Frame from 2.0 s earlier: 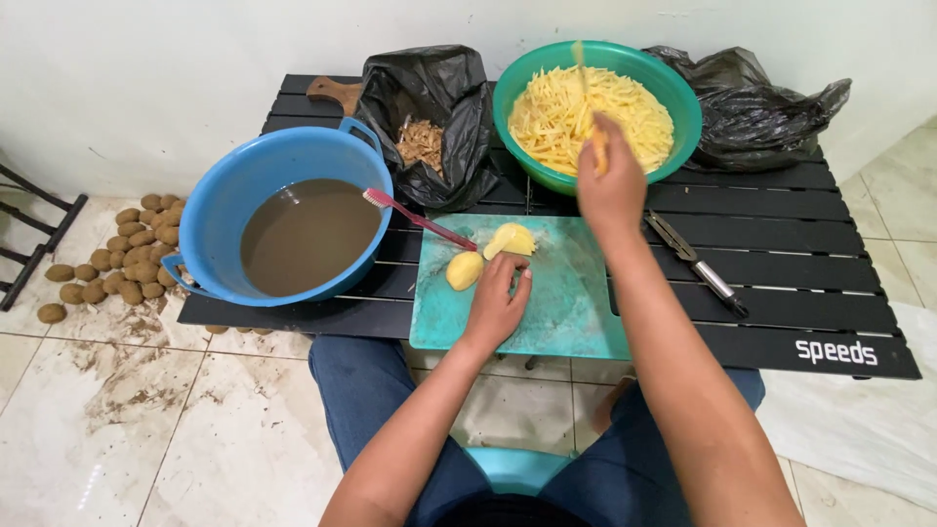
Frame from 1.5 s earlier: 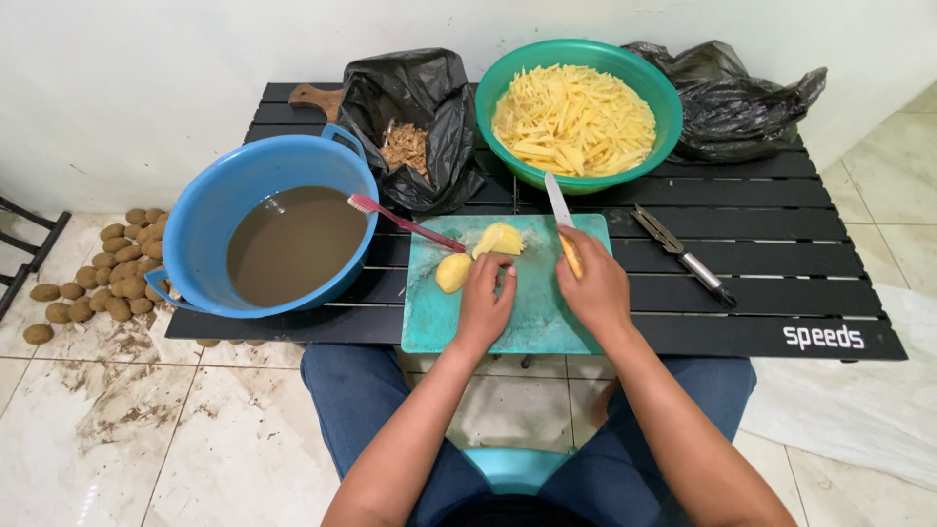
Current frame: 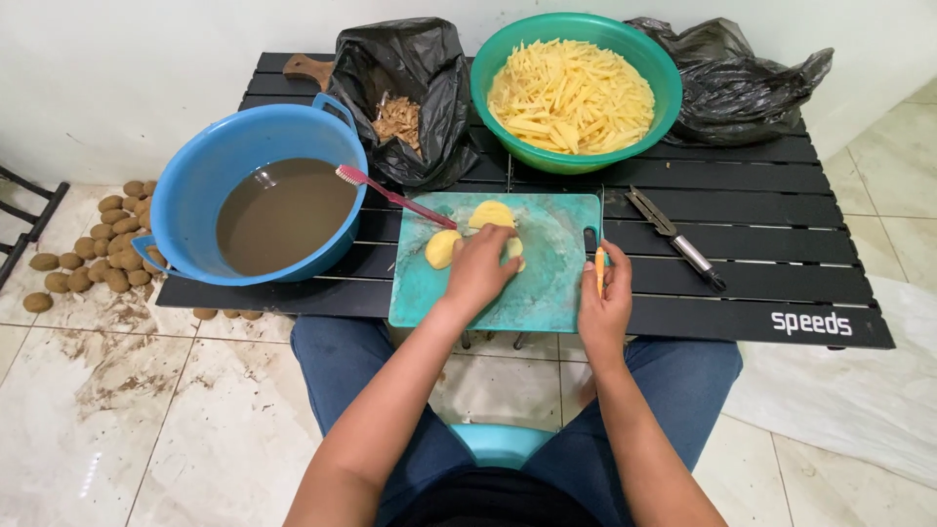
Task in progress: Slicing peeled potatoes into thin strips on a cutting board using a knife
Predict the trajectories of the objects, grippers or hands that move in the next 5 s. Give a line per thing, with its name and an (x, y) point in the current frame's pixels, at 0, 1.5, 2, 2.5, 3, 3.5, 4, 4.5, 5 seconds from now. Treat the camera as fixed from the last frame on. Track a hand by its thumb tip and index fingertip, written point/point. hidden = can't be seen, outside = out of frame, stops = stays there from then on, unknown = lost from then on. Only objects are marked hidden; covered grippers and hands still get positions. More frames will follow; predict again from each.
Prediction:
orange-handled knife: (600, 244) (598, 244) (566, 255) (559, 258) (579, 290) (575, 265) (560, 260) (580, 290) (591, 292)
small potato slice: (515, 252) (534, 269) (539, 263) stops
left hand: (519, 260)/(515, 236) (538, 277)/(525, 231) (538, 280)/(528, 254) (541, 279)/(529, 256) (542, 277)/(528, 256) (540, 280)/(524, 257) (540, 279)/(522, 257) (540, 280)/(523, 257) (525, 270)/(521, 256)
right hand: (594, 267)/(603, 244) (592, 268)/(600, 246) (567, 273)/(564, 252) (570, 270)/(560, 255) (592, 305)/(580, 292) (586, 275)/(573, 260) (570, 269)/(560, 253) (592, 303)/(582, 283) (602, 302)/(589, 286)

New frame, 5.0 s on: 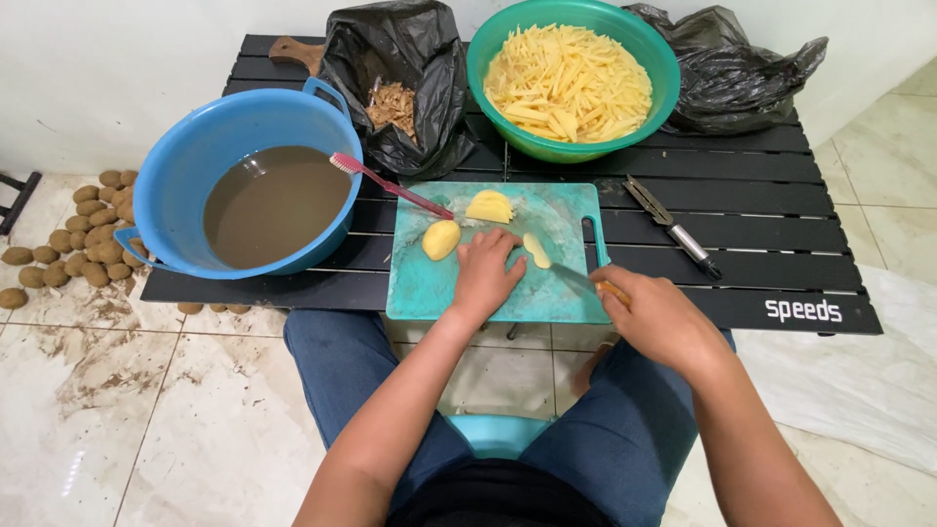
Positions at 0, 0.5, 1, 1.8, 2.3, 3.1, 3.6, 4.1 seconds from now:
orange-handled knife: (593, 284) (554, 250) (568, 274) (574, 281) (610, 275) (584, 267) (602, 125) (572, 92)
small potato slice: (536, 250) (536, 250) (536, 250) (536, 250) (536, 250) (532, 242) (567, 73) hidden
left hand: (524, 262)/(519, 248) (524, 256)/(522, 249) (524, 254)/(520, 249) (534, 265)/(520, 252) (529, 263)/(519, 253) (506, 245)/(507, 233) (493, 228)/(501, 228) (491, 225)/(498, 227)
right hand: (605, 293)/(591, 277) (563, 258)/(550, 245) (579, 287)/(570, 273) (586, 297)/(574, 282) (628, 281)/(611, 266) (598, 267)/(585, 257) (611, 135)/(611, 108) (566, 107)/(565, 68)

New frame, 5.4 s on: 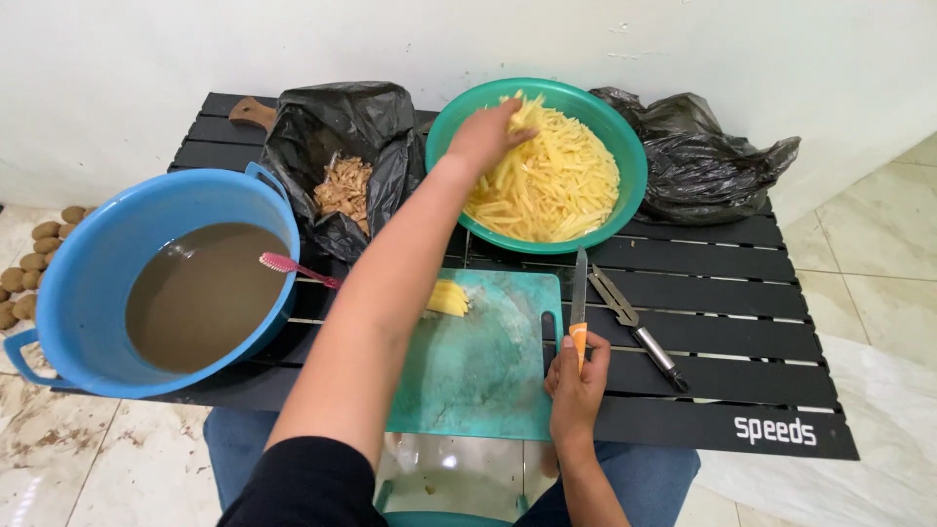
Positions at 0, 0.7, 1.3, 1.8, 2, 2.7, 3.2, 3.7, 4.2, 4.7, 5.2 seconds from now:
left hand: (536, 131)/(519, 102) (566, 172)/(576, 142) (528, 173)/(533, 125) (559, 146)/(556, 113) (583, 132)/(571, 91) (536, 162)/(544, 121) (528, 206)/(537, 140) (546, 155)/(560, 112) (553, 163)/(548, 148) (523, 201)/(517, 172) (458, 312)/(458, 295)

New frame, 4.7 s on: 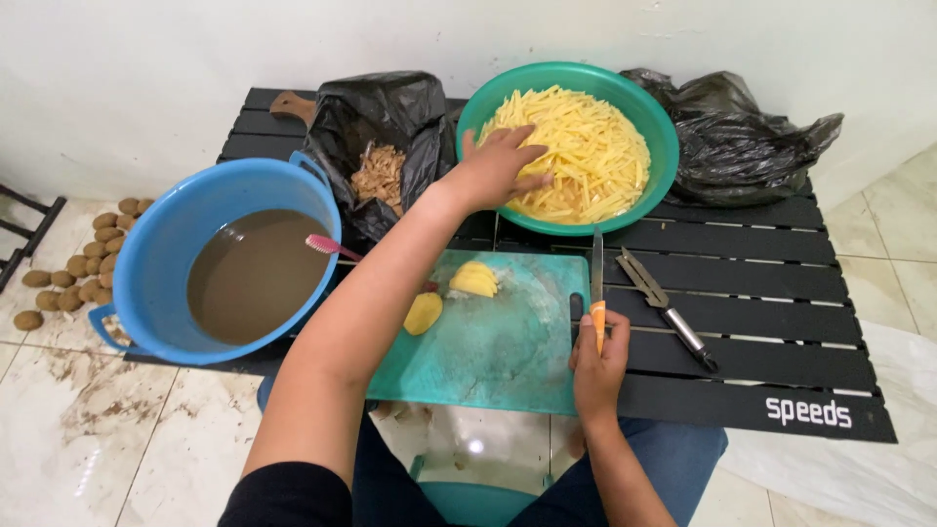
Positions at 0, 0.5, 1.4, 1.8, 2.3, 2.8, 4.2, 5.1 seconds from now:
orange-handled knife: (597, 297) (594, 297) (594, 299) (567, 305) (549, 352) (539, 345) (544, 354) (558, 392)
long potato slice: hidden (482, 284) (513, 323) (509, 336) (522, 342) stops
left hand: (549, 181)/(543, 153) (483, 291)/(483, 274) (508, 329)/(515, 320) (520, 362)/(502, 317) (521, 367)/(511, 322) (524, 363)/(510, 336) (521, 358)/(507, 333) (519, 357)/(506, 332)
right hand: (590, 321)/(590, 315) (586, 320)/(586, 316) (587, 324)/(589, 319) (569, 327)/(571, 325) (557, 374)/(558, 354) (546, 357)/(539, 342) (556, 365)/(546, 344) (570, 407)/(562, 380)

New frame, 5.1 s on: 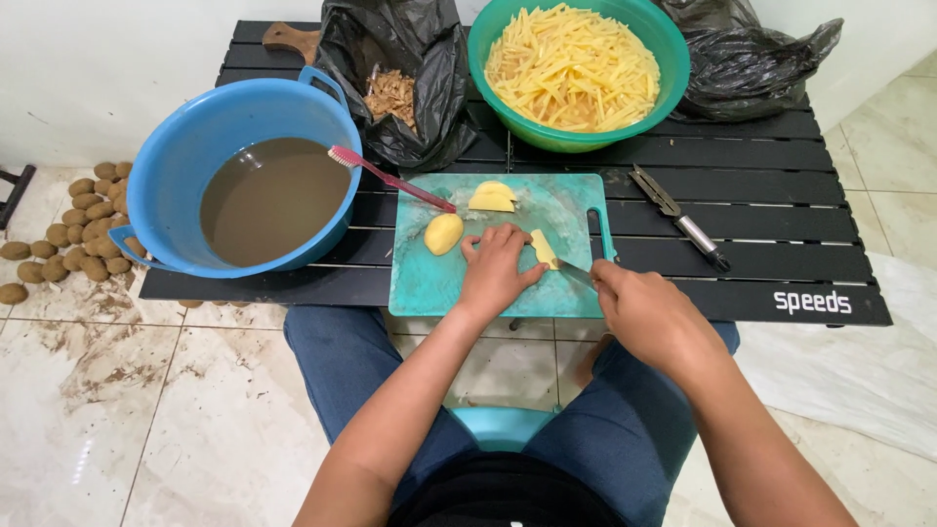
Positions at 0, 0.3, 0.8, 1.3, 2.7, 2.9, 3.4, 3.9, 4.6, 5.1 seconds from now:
orange-handled knife: (591, 280) (602, 294) (569, 242) (573, 263) (571, 259) (575, 264) (580, 264) (581, 267) (593, 283) (605, 301)
right hand: (606, 289)/(592, 272) (619, 304)/(602, 281) (581, 247)/(570, 234) (585, 270)/(572, 255) (586, 268)/(572, 255) (590, 271)/(578, 260) (598, 273)/(585, 262) (598, 278)/(585, 268) (609, 297)/(594, 284) (619, 319)/(607, 305)

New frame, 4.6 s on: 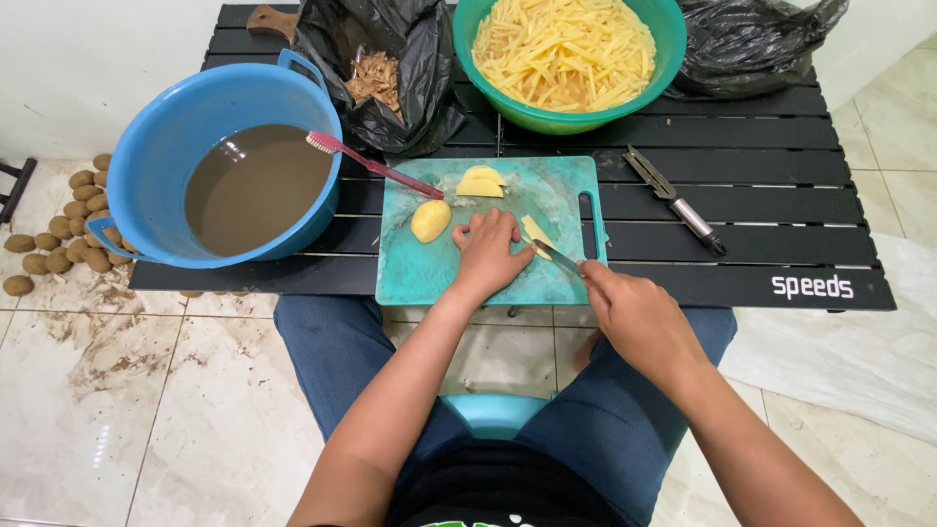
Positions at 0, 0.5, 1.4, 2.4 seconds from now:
orange-handled knife: (578, 271) (591, 290) (595, 267) (574, 242)
long potato slice: (537, 237) (537, 237) (537, 236) (521, 212)
left hand: (532, 252)/(513, 242) (531, 253)/(512, 242) (518, 247)/(522, 247) (502, 210)/(498, 203)
right hand: (594, 285)/(580, 272) (604, 308)/(594, 293) (608, 262)/(597, 259) (587, 240)/(578, 233)

